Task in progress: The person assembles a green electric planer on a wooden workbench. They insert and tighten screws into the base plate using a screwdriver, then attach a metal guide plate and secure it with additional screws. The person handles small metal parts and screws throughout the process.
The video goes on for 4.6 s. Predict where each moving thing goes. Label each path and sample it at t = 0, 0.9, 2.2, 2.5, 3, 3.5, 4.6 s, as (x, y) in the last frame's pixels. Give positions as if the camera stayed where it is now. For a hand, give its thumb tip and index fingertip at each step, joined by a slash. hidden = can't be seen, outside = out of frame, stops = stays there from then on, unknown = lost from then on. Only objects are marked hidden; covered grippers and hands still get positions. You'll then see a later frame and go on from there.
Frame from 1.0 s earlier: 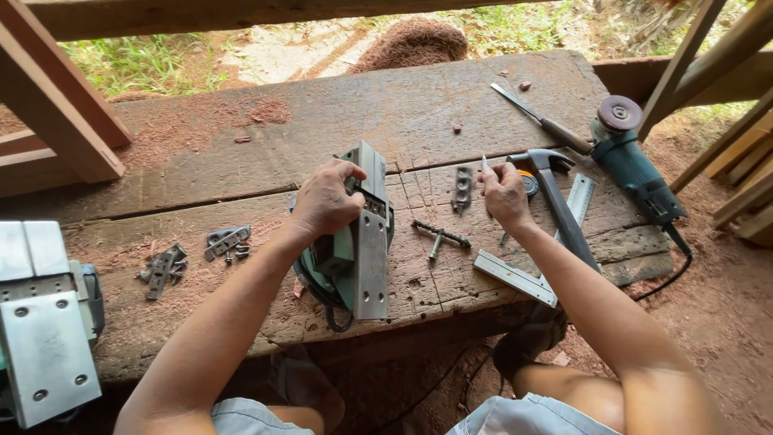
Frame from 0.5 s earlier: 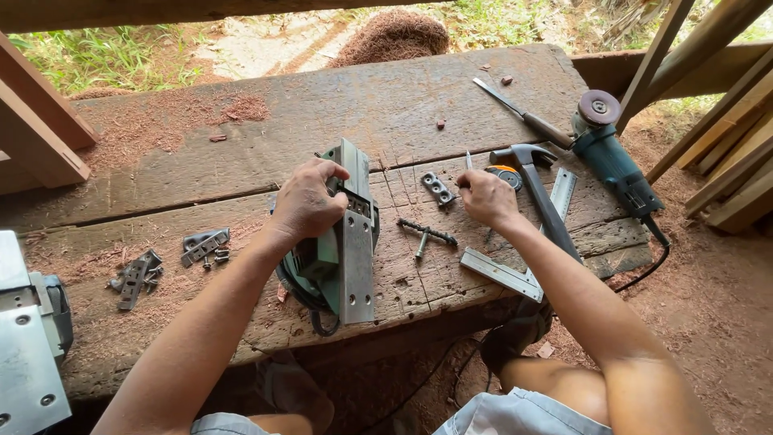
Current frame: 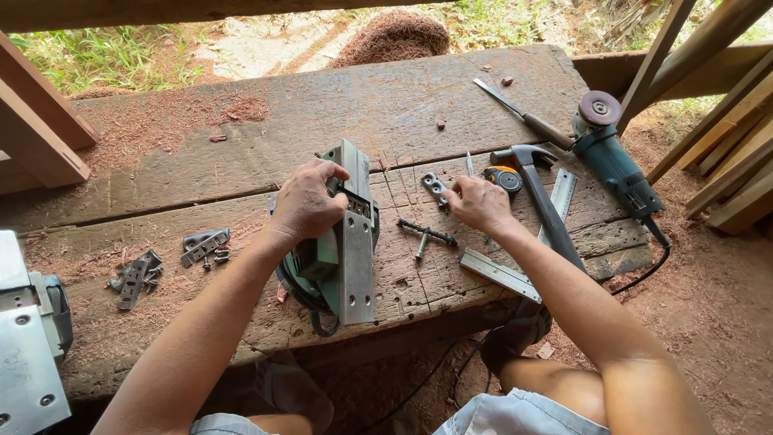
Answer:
slotted silver planer blade holder: (358, 204) (358, 204) (358, 204) (358, 204) (358, 204) (361, 196) (437, 178)
left hand: (338, 198)/(344, 180) (336, 201)/(344, 181) (334, 184)/(334, 164) (335, 191)/(327, 164) (344, 193)/(326, 166) (359, 183)/(321, 161) (345, 177)/(328, 166)
right hand: (446, 190)/(456, 193) (442, 194)/(449, 183) (380, 199)/(376, 186) (386, 215)/(380, 201) (390, 229)/(376, 211) (365, 199)/(362, 188) (452, 169)/(446, 169)

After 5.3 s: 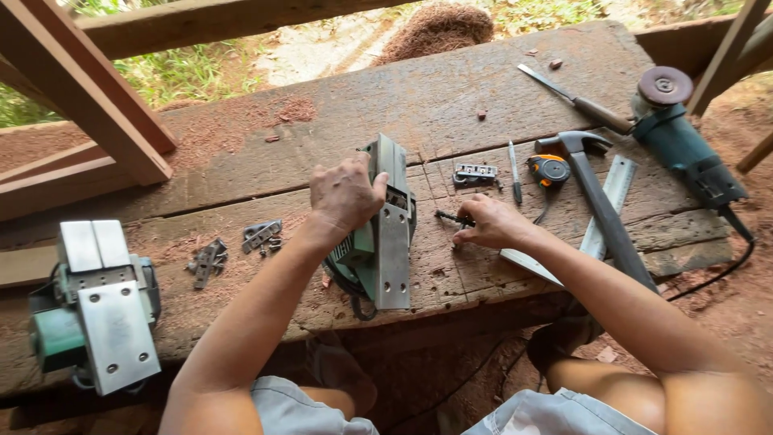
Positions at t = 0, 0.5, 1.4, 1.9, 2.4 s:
T-handle socket wrench: (459, 220) (469, 193) (469, 213) (461, 243) (497, 180)
right hand: (454, 241)/(462, 217) (435, 216)/(432, 193) (423, 243)/(418, 202) (420, 261)/(417, 208) (426, 192)/(423, 187)

